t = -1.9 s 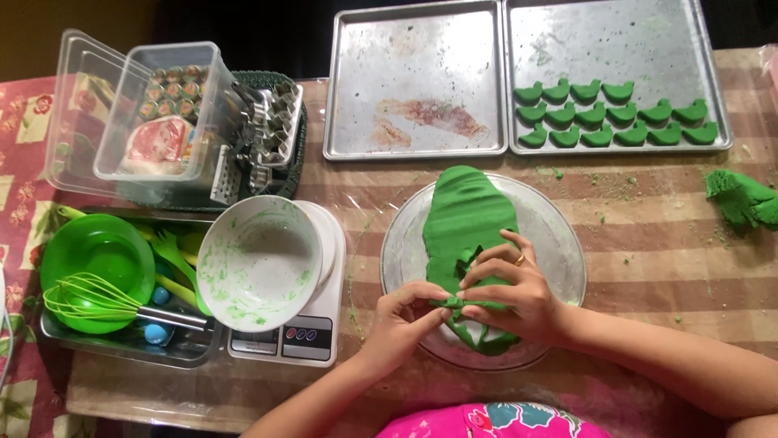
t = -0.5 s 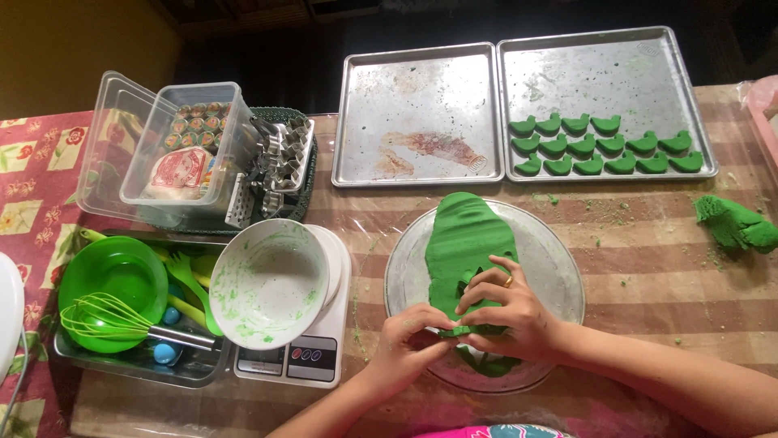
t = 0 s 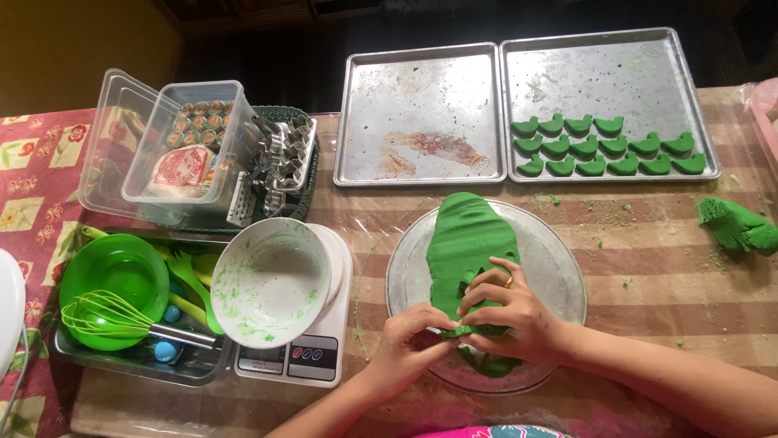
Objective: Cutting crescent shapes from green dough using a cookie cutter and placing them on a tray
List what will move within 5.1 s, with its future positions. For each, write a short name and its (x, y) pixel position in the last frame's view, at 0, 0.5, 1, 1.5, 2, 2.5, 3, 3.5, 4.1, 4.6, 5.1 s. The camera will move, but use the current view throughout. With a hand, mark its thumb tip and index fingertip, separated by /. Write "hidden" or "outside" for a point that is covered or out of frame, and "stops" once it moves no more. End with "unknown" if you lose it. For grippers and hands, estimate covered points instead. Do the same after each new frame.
green crescent dough piece: (464, 331) (465, 332) (465, 332) (464, 331) (465, 332) (465, 330) (465, 332) (467, 329) (470, 328) (467, 330) (496, 300)
left hand: (458, 339)/(456, 330) (459, 341)/(456, 330) (457, 340)/(455, 332) (456, 340)/(454, 331) (456, 340)/(455, 332) (457, 341)/(454, 332) (452, 340)/(451, 327) (452, 336)/(451, 324) (444, 330)/(441, 319) (451, 335)/(447, 327) (444, 327)/(446, 319)
right hand: (462, 332)/(464, 328) (462, 335)/(465, 329) (461, 338)/(465, 330) (465, 337)/(465, 330) (463, 338)/(465, 330) (463, 337)/(465, 330) (460, 336)/(456, 327) (460, 337)/(461, 327) (459, 337)/(463, 326) (457, 337)/(461, 327) (472, 304)/(478, 293)

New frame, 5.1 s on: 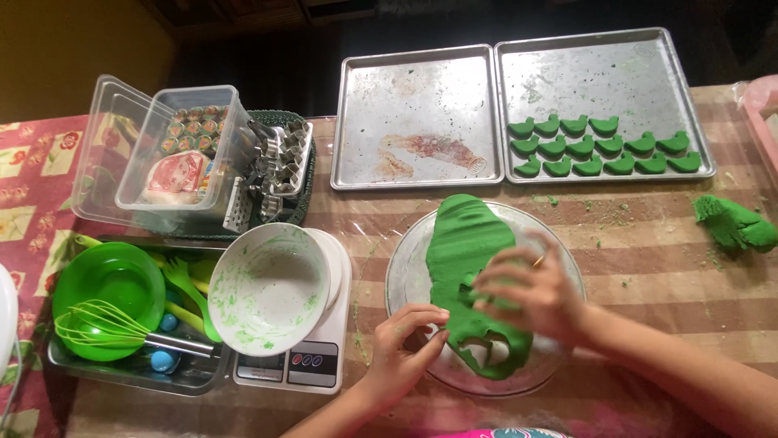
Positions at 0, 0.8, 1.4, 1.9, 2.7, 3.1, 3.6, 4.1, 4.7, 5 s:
green crescent cookie cutter: (472, 287) (472, 287) (472, 287) (472, 287) (480, 297) (506, 321) (505, 317) (511, 317) (507, 335) (509, 332)
green crescent dough piece: (496, 302) (634, 124) (632, 120) (626, 123) stops
right hand: (472, 307)/(478, 295) (633, 109)/(646, 117) (623, 129)/(630, 122) (622, 125)/(631, 108) (490, 307)/(476, 283) (524, 320)/(497, 309) (531, 313)/(495, 309) (518, 332)/(529, 312) (521, 350)/(520, 335) (533, 339)/(525, 328)

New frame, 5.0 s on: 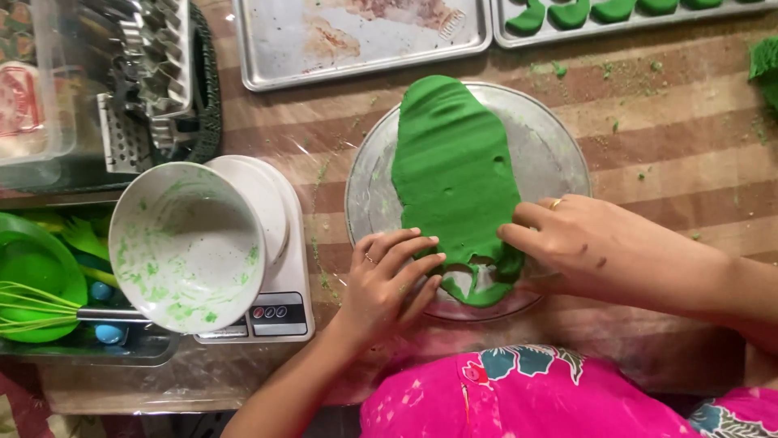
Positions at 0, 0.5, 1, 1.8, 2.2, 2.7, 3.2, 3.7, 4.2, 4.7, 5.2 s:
left hand: (437, 273)/(440, 258) (437, 274)/(440, 259) (437, 274)/(440, 259) (436, 274)/(439, 259) (436, 273)/(439, 260) (436, 273)/(439, 260) (475, 309)/(489, 287) (496, 337)/(508, 288) (493, 330)/(510, 291) (490, 323)/(509, 290) (493, 330)/(510, 295)
right hand: (535, 259)/(526, 249) (522, 251)/(490, 245) (527, 258)/(488, 238) (511, 263)/(488, 242) (512, 268)/(486, 245) (508, 265)/(487, 245) (500, 309)/(495, 251) (513, 263)/(509, 254) (512, 264)/(509, 251) (513, 257)/(513, 251) (514, 251)/(519, 253)

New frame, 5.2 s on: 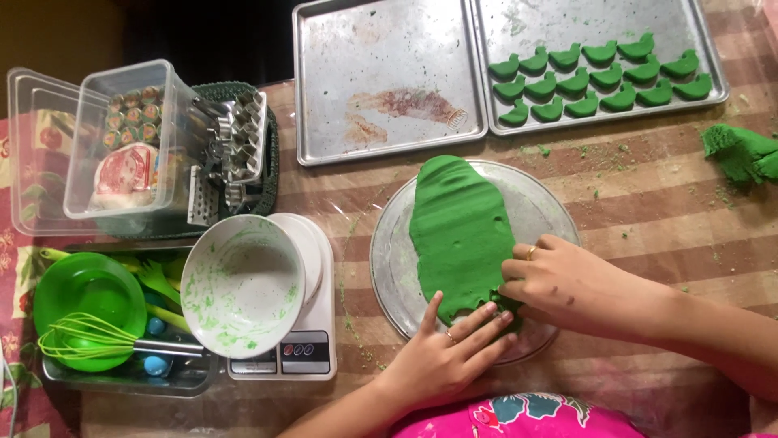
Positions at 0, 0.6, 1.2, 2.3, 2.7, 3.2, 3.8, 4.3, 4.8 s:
left hand: (498, 370)/(512, 337) (492, 373)/(499, 343) (489, 369)/(495, 341) (480, 389)/(476, 386) (478, 391)/(479, 381) (474, 383)/(478, 378) (477, 377)/(478, 379) (473, 380)/(480, 377) (476, 385)/(480, 375)
right hand: (515, 298)/(520, 300) (506, 319)/(500, 296) (497, 318)/(502, 298) (453, 356)/(410, 296) (460, 355)/(413, 284) (453, 329)/(418, 257) (444, 326)/(419, 256) (443, 308)/(428, 235) (441, 304)/(429, 230)

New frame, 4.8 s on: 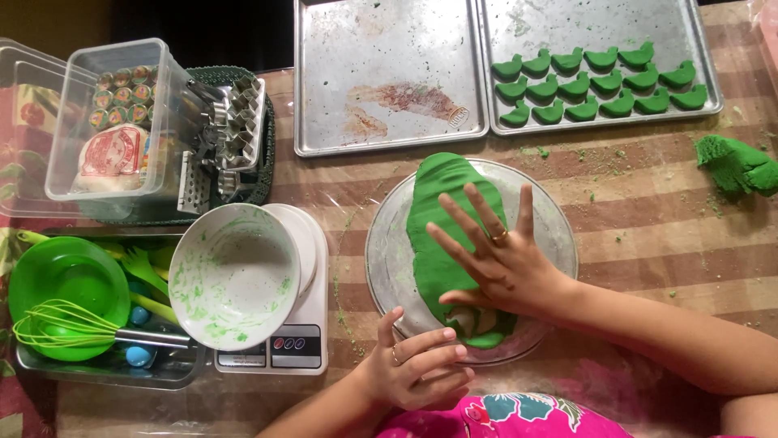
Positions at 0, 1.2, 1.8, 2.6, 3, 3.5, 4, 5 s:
left hand: (468, 384)/(473, 374) (468, 384)/(474, 373) (467, 384)/(471, 373) (466, 382)/(468, 372) (479, 379)/(486, 349) (475, 382)/(478, 366) stops
right hand: (436, 302)/(427, 227) (438, 283)/(429, 226) (438, 280)/(427, 227) (439, 282)/(426, 228) (441, 279)/(428, 231) (436, 312)/(416, 259) (433, 312)/(415, 259) (436, 303)/(420, 262)

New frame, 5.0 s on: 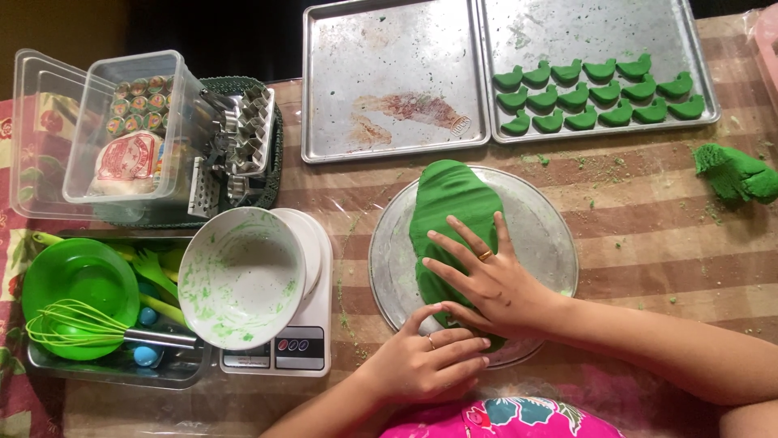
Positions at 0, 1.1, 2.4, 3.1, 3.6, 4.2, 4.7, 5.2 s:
left hand: (480, 375)/(482, 362) (472, 362)/(484, 358) stops
right hand: (440, 305)/(425, 264) (439, 307)/(425, 266) (450, 297)/(432, 269) (457, 283)/(435, 247) (489, 294)/(467, 237) (509, 327)/(491, 294) stops

